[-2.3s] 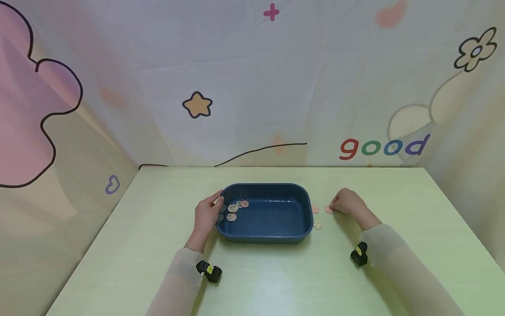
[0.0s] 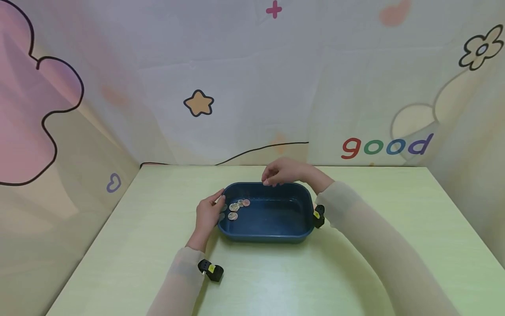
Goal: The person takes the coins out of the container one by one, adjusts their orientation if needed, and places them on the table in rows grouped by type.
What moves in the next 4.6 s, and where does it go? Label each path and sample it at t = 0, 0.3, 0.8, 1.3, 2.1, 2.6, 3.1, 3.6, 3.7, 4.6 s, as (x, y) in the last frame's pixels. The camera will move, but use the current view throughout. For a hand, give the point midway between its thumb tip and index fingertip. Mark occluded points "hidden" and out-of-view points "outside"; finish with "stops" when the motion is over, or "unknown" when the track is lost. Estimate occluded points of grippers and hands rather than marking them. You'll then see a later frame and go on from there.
gold coin: (234, 207) (234, 207) (234, 207) (234, 207) (233, 208) (234, 209) (235, 204) (235, 196) (237, 193) (265, 191)
right hand: (266, 181) (256, 185) (247, 192) (241, 200) (238, 205) (239, 202) (240, 197) (241, 190) (243, 188) (268, 186)

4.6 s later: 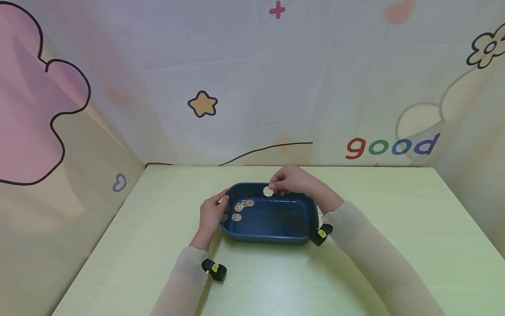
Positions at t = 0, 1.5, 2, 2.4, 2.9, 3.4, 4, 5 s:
gold coin: (268, 191) (315, 206) (328, 213) (336, 219) (338, 224) stops
right hand: (271, 186) (315, 202) (328, 208) (335, 214) (338, 218) stops

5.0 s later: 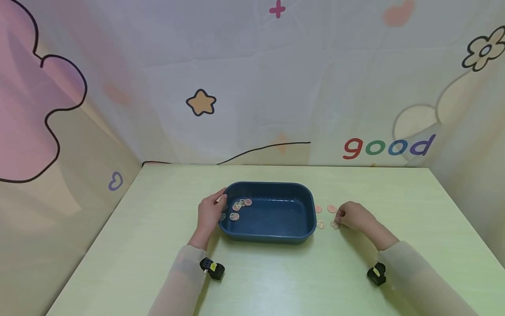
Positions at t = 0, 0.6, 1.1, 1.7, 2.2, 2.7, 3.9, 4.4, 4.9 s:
right hand: (334, 217) (334, 217) (331, 210) (314, 189) (294, 181) (269, 184) (247, 196) (244, 198) (242, 201)

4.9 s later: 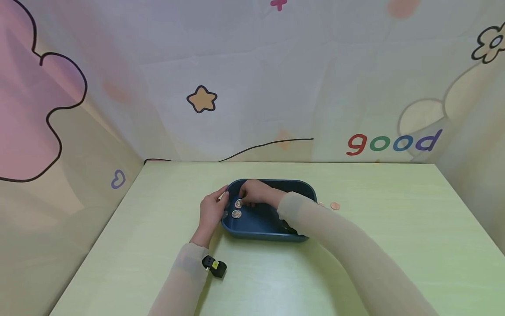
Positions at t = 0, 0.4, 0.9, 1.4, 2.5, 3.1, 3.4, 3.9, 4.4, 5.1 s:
gold coin: (238, 203) (239, 204) (239, 205) (240, 206) (244, 202) (250, 198) (258, 198) (281, 201) (299, 204) (328, 211)
right hand: (244, 199) (245, 200) (246, 201) (246, 201) (250, 197) (255, 192) (264, 192) (285, 195) (302, 199) (327, 205)

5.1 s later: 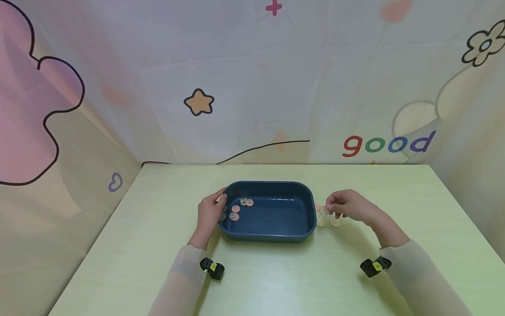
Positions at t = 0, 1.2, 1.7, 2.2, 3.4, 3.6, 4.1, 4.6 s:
gold coin: (324, 212) (351, 221) stops
right hand: (324, 206) (349, 214) (350, 215) (350, 215) (349, 215) (346, 212) (330, 198) (305, 188)

